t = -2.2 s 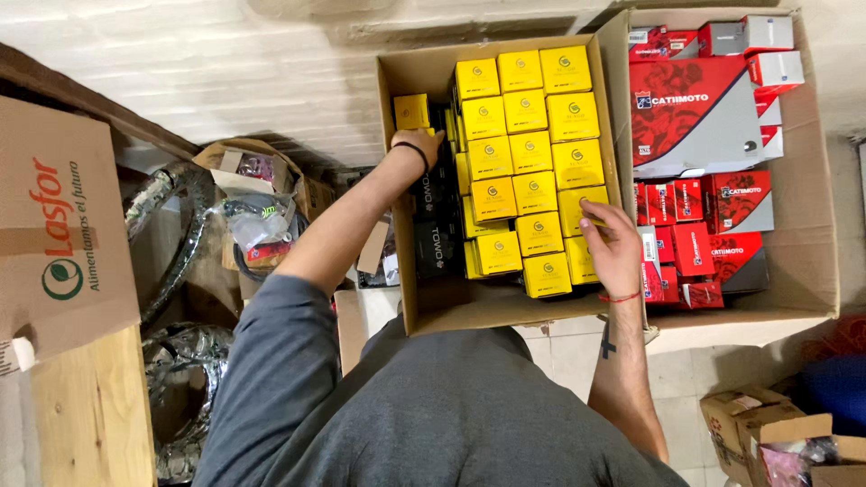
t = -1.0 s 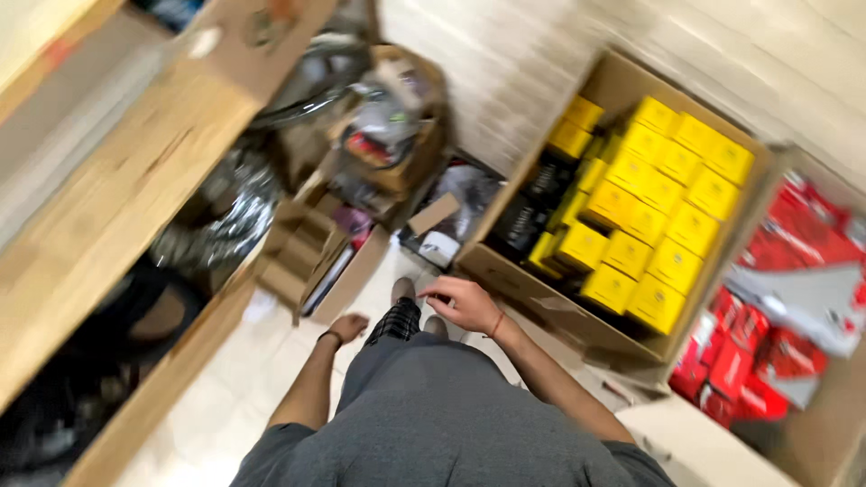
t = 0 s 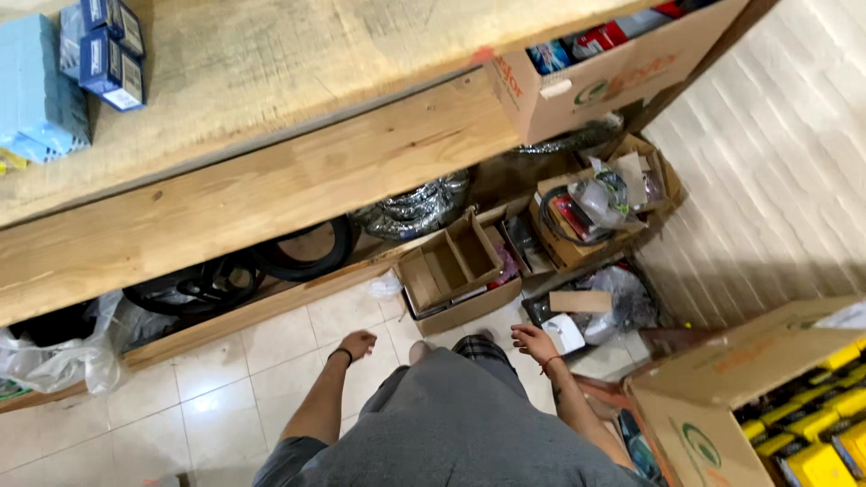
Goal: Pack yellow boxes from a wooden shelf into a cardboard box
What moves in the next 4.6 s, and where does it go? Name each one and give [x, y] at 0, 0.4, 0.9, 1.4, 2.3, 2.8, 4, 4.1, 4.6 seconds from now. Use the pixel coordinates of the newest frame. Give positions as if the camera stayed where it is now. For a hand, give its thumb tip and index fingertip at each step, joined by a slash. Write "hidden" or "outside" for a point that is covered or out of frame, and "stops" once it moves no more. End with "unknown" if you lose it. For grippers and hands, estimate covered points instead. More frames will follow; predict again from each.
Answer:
small yellow and black box: hidden hidden outside outside outside outside [531, 114] [530, 120] [536, 203]
left hand: [382, 335]/[382, 334] [394, 292]/[396, 291] [380, 289]/[382, 291] [357, 251]/[358, 256] [337, 239]/[341, 245] [345, 230]/[348, 238] [515, 139]/[516, 71] [515, 145]/[520, 76] [514, 217]/[529, 161]
right hand: [511, 330]/[510, 326] [521, 288]/[519, 285] [538, 182]/[532, 172] [449, 28]/[443, 8] outside outside [562, 162]/[581, 117] [548, 182]/[570, 135] [508, 273]/[561, 236]

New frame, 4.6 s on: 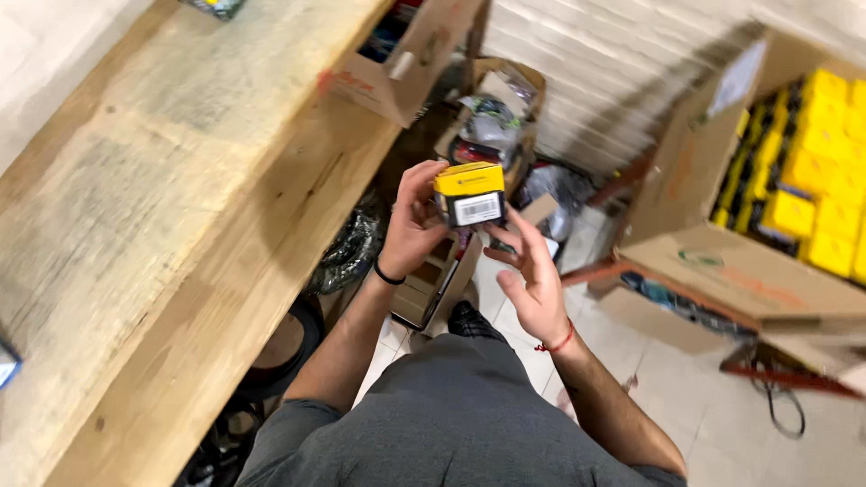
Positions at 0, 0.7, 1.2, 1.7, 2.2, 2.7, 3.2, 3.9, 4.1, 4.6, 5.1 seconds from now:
small yellow and black box: [471, 195] [639, 236] [760, 251] [798, 242] [813, 218] [785, 174] [812, 169] [823, 168] [827, 171] [839, 173] [830, 178]
flat packet of piston rings: hidden hidden hidden hidden hidden hidden [829, 168] [834, 163] [830, 166] [856, 140] [827, 135]
left hand: [463, 219]/[442, 167] [641, 272]/[654, 206] [758, 278]/[793, 222] [781, 246]/[833, 204] [850, 152]/[844, 147] [810, 180]/[813, 126] [821, 150]/[830, 125] [817, 137]/[850, 133] [812, 185]/[852, 150] [848, 145]/[852, 122] [814, 131]/[813, 126]
right hand: [498, 271]/[513, 210] [611, 278]/[689, 232] [736, 270]/[826, 244] [766, 263]/[863, 233] [783, 226]/outside [751, 197]/[836, 178] [852, 182]/[864, 154] [845, 184]/outside [838, 183]/outside outside outside

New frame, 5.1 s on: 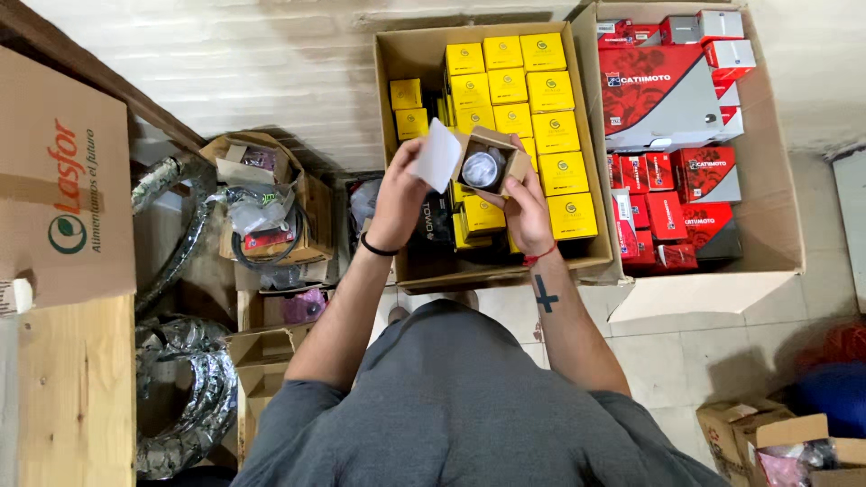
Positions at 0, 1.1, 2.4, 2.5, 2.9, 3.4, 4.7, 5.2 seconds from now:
small yellow and black box: [487, 166] [474, 176] [473, 183] [477, 181] [472, 177] [454, 182] [400, 76] [408, 83]
flat packet of piston rings: [434, 156] [473, 177] hidden hidden hidden hidden hidden hidden
left hand: [417, 163]/[424, 149] [440, 174]/[441, 161] [467, 205]/[479, 196] [472, 212]/[481, 200] [475, 205]/[460, 149] [449, 207]/[427, 146] [390, 171]/[381, 150] [355, 191]/[358, 181]
right hand: [506, 175]/[513, 138] [503, 180]/[497, 145] [498, 178]/[485, 159] [498, 180]/[490, 160] [489, 201]/[502, 143] [462, 209]/[453, 155] [405, 89]/[403, 55] [466, 228]/[450, 221]

